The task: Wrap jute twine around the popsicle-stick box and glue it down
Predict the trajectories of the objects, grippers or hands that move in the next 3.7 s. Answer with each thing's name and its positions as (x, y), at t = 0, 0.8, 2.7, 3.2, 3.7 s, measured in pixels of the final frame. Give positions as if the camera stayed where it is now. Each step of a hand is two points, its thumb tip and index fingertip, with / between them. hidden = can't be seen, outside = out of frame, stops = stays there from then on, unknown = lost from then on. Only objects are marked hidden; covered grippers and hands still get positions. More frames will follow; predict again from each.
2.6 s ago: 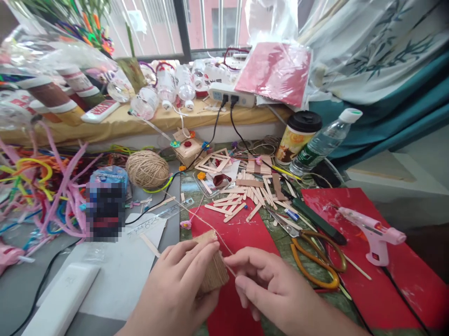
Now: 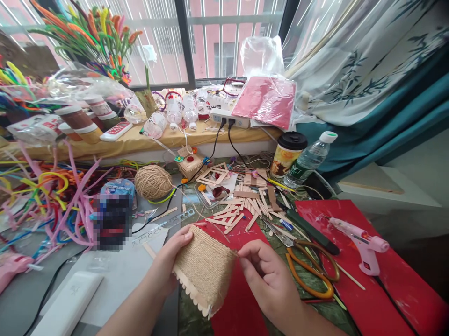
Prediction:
twine-wrapped popsicle-stick box: (204, 268) (199, 278) hidden hidden (204, 279)
jute twine strand: (233, 250) (232, 245) (236, 250) (236, 253) (233, 260)
right hand: (242, 256)/(239, 259) (234, 266)/(233, 273) (236, 286)/(231, 296) (234, 288)/(237, 305) (239, 301)/(233, 315)

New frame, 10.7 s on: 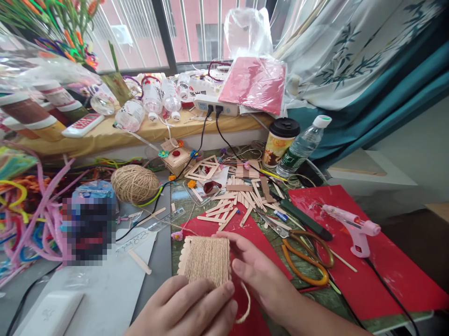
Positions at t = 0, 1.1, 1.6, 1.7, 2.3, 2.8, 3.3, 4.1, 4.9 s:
twine-wrapped popsicle-stick box: (206, 266) (186, 260) (192, 262) (193, 265) (195, 268) (192, 265) (188, 276) (186, 281) (181, 272)
jute twine strand: (247, 299) (217, 259) (218, 263) (220, 261) (220, 260) (216, 262) (214, 258) (208, 264) (211, 260)
left hand: (214, 312)/(230, 299) (205, 285)/(216, 263) (193, 281)/(208, 256) (192, 281)/(206, 256) (191, 281)/(207, 252) (194, 274)/(203, 242) (190, 282)/(196, 245) (192, 288)/(195, 258) (194, 278)/(195, 247)
right hand: (233, 263)/(221, 237) (216, 284)/(222, 307) (217, 286)/(231, 308) (218, 285)/(231, 307) (219, 289)/(232, 305) (225, 278)/(224, 294) (225, 294)/(211, 275) (217, 296)/(200, 275) (222, 290)/(207, 281)

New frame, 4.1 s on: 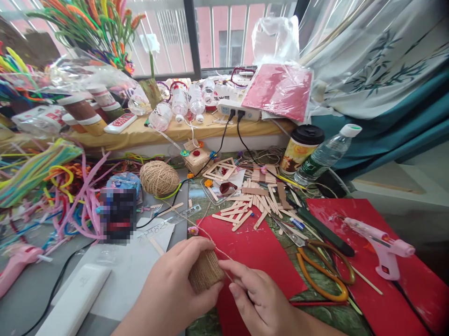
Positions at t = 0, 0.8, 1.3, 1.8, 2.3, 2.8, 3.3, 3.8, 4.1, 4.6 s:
twine-wrapped popsicle-stick box: (205, 270) (202, 261) (202, 260) (208, 249) (204, 254) (200, 247) (196, 244) (208, 234) (212, 247) (208, 258)
jute twine strand: (226, 258) (230, 254) (233, 249) (226, 264) (222, 260) (219, 261) (215, 261) (220, 263) (221, 255) (225, 255)
left hand: (209, 277)/(214, 250) (212, 268)/(214, 240) (208, 267)/(212, 241) (208, 258)/(212, 240) (205, 258)/(204, 236) (205, 251)/(205, 228) (200, 248)/(201, 228) (198, 249)/(193, 231) (193, 237)/(193, 222) (197, 242)/(198, 221)
right hand: (234, 288)/(218, 266) (240, 282)/(226, 272) (244, 291)/(227, 276) (245, 293)/(230, 276) (245, 286)/(229, 264) (243, 292)/(223, 269) (238, 297)/(221, 268) (237, 294)/(226, 261) (237, 282)/(226, 257) (236, 264)/(243, 273)

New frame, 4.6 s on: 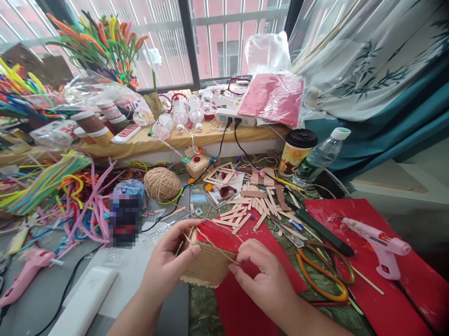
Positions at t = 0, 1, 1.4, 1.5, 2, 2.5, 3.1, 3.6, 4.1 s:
twine-wrapped popsicle-stick box: (208, 258) (208, 268) (204, 274) (203, 274) (199, 279) (197, 295) (218, 297) (235, 307) (227, 321)
jute twine strand: (224, 255) (223, 257) (226, 267) (226, 265) (221, 260) (218, 262) (230, 252) (222, 249) (214, 257)
left hand: (198, 242)/(198, 223) (209, 253)/(213, 232) (212, 266)/(222, 252) (212, 266)/(221, 250) (211, 259)/(211, 253) (208, 263)/(207, 257) (223, 259)/(217, 258) (224, 280)/(220, 268) (216, 286)/(213, 272)
right hand: (234, 263)/(241, 272) (225, 272)/(223, 244) (223, 282)/(213, 253) (223, 283)/(212, 255) (224, 282)/(212, 249) (223, 287)/(206, 255) (234, 280)/(227, 248) (244, 281)/(233, 278) (233, 296)/(214, 291)

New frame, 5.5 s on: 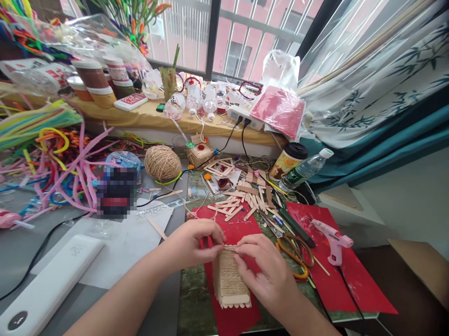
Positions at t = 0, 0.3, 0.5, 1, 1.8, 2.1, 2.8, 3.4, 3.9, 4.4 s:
jute twine strand: (221, 243) (218, 229) (219, 230) (223, 246) (224, 249) stops
pink hot glue gun: (334, 241) (334, 241) (337, 240) (345, 236) (270, 274) (270, 276) (273, 278) (272, 279) (278, 280) (286, 282)
right hand: (242, 257)/(236, 255) (293, 244)/(294, 235) unknown

